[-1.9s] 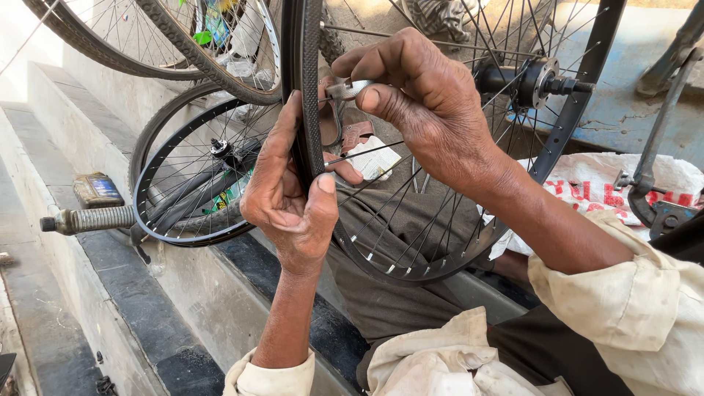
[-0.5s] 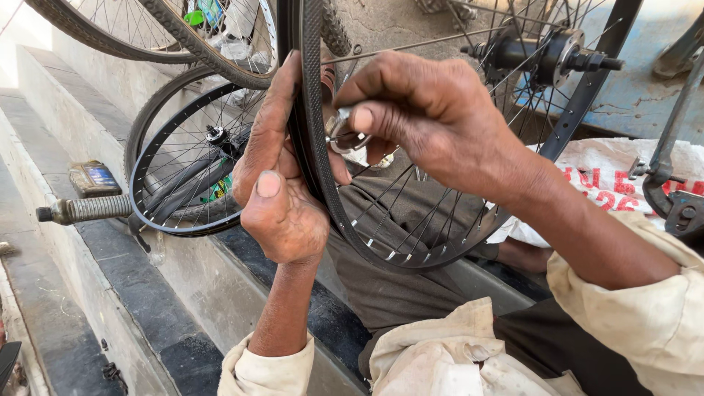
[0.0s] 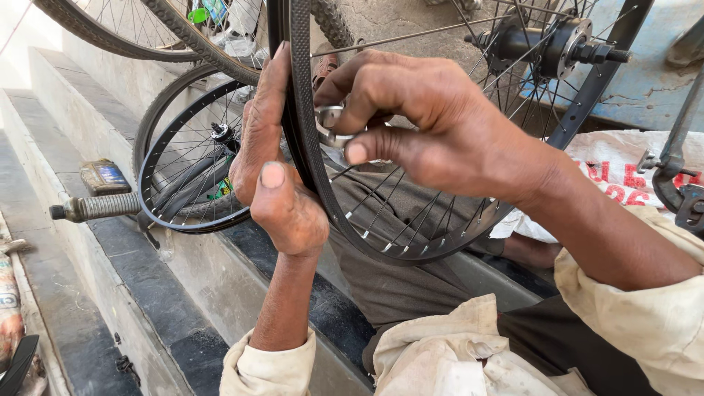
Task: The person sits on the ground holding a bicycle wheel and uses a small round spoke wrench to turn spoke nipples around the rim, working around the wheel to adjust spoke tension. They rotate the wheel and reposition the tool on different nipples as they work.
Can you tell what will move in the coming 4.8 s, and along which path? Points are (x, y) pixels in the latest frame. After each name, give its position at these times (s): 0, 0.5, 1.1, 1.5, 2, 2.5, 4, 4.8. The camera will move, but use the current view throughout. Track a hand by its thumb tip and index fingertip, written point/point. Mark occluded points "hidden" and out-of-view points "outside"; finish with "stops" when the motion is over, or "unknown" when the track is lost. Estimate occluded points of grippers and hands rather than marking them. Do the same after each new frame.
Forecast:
black spoked bicycle wheel without tire: (506, 46) (518, 34) (515, 32) (519, 29) (510, 30) (509, 22) (495, 114) (550, 15)
small round metal spoke wrench: (333, 125) (345, 82) (382, 52) (350, 97) (326, 106) (331, 95) hidden (362, 69)
left hand: (269, 163)/(278, 62) (366, 183)/(295, 128) (348, 191)/(287, 112) (344, 195)/(277, 123) (343, 197)/(277, 124) (348, 195)/(283, 115) (372, 156)/(315, 83) (368, 161)/(304, 73)
right hand: (346, 159)/(354, 135) (354, 114)/(373, 101) (410, 79)/(427, 51) (377, 137)/(380, 115) (348, 135)/(346, 108) (349, 93)/(328, 80) (378, 91)/(385, 58) (362, 103)/(357, 45)

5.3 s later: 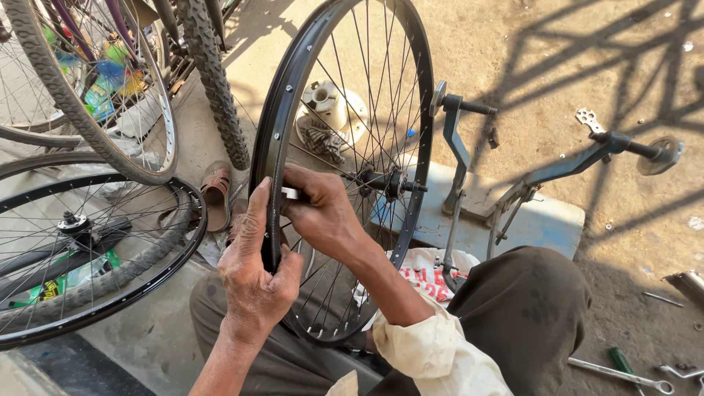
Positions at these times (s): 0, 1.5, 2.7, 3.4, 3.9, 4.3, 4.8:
black spoked bicycle wheel without tire: (368, 178) (347, 183) (348, 183) (355, 182) (361, 184) (357, 181) (365, 187)
small round metal spoke wrench: (290, 194) (286, 196) (261, 203) (261, 198) (267, 201) (263, 195) (276, 218)
left hand: (281, 247)/(257, 179) (276, 255)/(244, 192) (257, 262)/(229, 200) (257, 254)/(230, 193) (259, 262)/(236, 199) (253, 255)/(229, 193) (258, 268)/(241, 209)
right hand: (266, 207)/(262, 176) (278, 213)/(268, 177) (256, 224)/(255, 186) (260, 213)/(264, 178) (271, 224)/(258, 186) (258, 221)/(264, 200) (259, 233)/(246, 199)

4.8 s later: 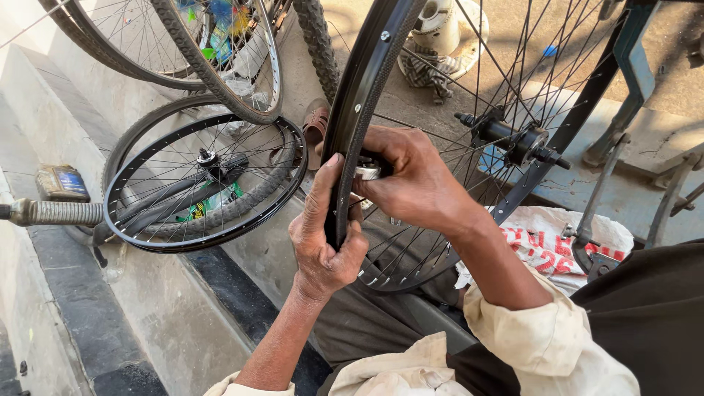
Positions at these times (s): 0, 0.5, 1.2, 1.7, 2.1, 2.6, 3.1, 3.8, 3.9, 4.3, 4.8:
black spoked bicycle wheel without tire: (486, 130) (489, 132) (513, 145) (484, 150) (478, 148) (484, 145) (484, 126) (473, 141) (472, 142) (481, 141) (466, 150)
small round metal spoke wrench: (366, 169) (360, 154) (406, 87) (393, 116) (369, 125) (361, 120) (360, 107) (361, 115) (368, 113) (379, 108) (391, 108)
left hand: (346, 223)/(327, 157) (347, 217)/(321, 156) (350, 218)/(336, 137) (329, 209)/(306, 141) (329, 191)/(305, 121) (340, 190)/(315, 119) (354, 171)/(329, 97) (361, 175)/(335, 81) (362, 177)/(336, 87) (364, 178)/(351, 104) (368, 185)/(338, 101)
right hand: (346, 186)/(332, 145) (349, 187)/(341, 124) (420, 85)/(410, 67) (381, 147)/(395, 126) (360, 156)/(370, 135) (363, 145)/(365, 127) (374, 113)/(361, 89) (357, 129)/(365, 103) (359, 132)/(372, 94) (355, 146)/(368, 86) (375, 125)/(407, 102)

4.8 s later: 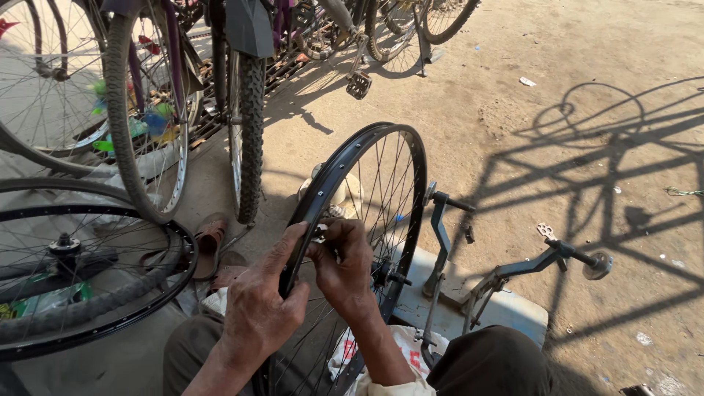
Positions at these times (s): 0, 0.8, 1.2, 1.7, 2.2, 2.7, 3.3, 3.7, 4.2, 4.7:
black spoked bicycle wheel without tire: (365, 264) (358, 268) (351, 268) (359, 267) (366, 264) (367, 265) (360, 266) (361, 263) (365, 263) (369, 252)
small round metal spoke wrench: (320, 232) (298, 244) (287, 252) (295, 243) (284, 243) (286, 240) (278, 250) (289, 246) (319, 242) (297, 243)
left hand: (296, 281)/(294, 220) (273, 285)/(272, 227) (263, 294)/(263, 236) (265, 283)/(268, 227) (266, 278)/(274, 224) (251, 282)/(261, 228) (247, 289)/(254, 233) (251, 287)/(258, 232) (245, 282)/(253, 246) (261, 248)/(277, 237)
right hand: (307, 241)/(331, 231) (295, 258)/(302, 226) (272, 262)/(271, 232) (279, 252)/(294, 234) (286, 248)/(288, 218) (269, 259)/(287, 219) (261, 258)/(284, 233) (268, 267)/(286, 256) (302, 263)/(319, 252) (294, 258)/(307, 247)

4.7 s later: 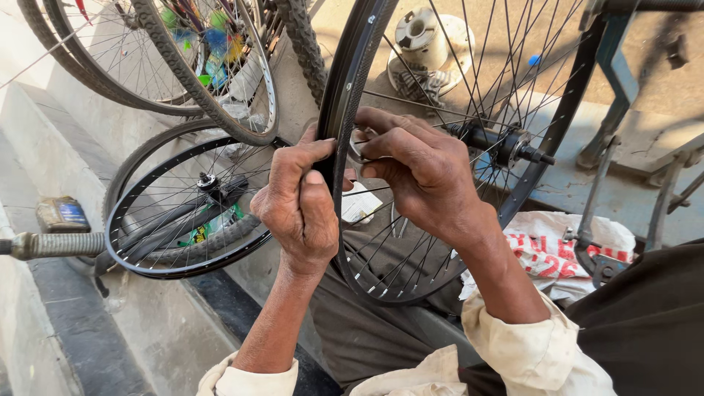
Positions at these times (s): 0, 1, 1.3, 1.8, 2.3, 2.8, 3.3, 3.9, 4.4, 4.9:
black spoked bicycle wheel without tire: (475, 136) (482, 131) (475, 126) (470, 126) (468, 132) (470, 128) (471, 127) (458, 146) (467, 145) (466, 146)
small round metal spoke wrench: (361, 146) (377, 128) (383, 122) (386, 123) (389, 124) hidden hidden (345, 161) (335, 178) (333, 179)
left hand: (308, 170)/(328, 147) (389, 199)/(360, 125) (376, 181)/(343, 110) (375, 178)/(345, 108) (374, 180)/(341, 108) (367, 178)/(338, 106) (368, 184)/(342, 109) (335, 214)/(310, 151) (325, 232)/(297, 180) (326, 235)/(294, 186)
right hand: (364, 167)/(376, 149) (386, 162)/(382, 114) (386, 134)/(388, 99) (364, 143)/(363, 94) (361, 132)/(354, 87) (374, 132)/(381, 102) (352, 150)/(359, 102) (332, 163)/(323, 131) (336, 205)/(321, 145) (327, 211)/(324, 157)

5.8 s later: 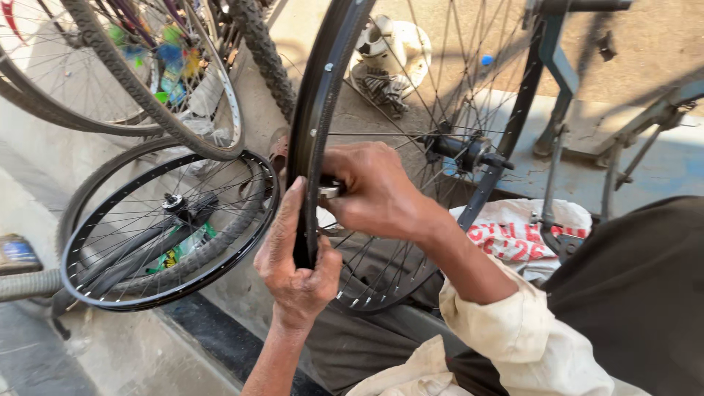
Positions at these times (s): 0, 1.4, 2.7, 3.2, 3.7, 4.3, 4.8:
black spoked bicycle wheel without tire: (442, 145) (438, 148) (417, 149) (416, 149) (414, 150) (420, 149) (429, 149)
small round metal spoke wrench: (328, 190) (365, 156) (305, 184) (305, 189) (306, 200) (314, 187) (326, 180)
left hand: (317, 237)/(290, 184) (303, 228)/(279, 195) (265, 246)/(275, 196) (262, 247)/(269, 198) (273, 250)/(272, 201) (280, 240)/(281, 198) (316, 243)/(277, 208)
right hand: (319, 200)/(298, 164) (359, 178)/(371, 162) (314, 193)/(314, 178) (306, 211)/(314, 185) (304, 215)/(289, 170) (309, 202)/(316, 184) (314, 199)/(328, 186)

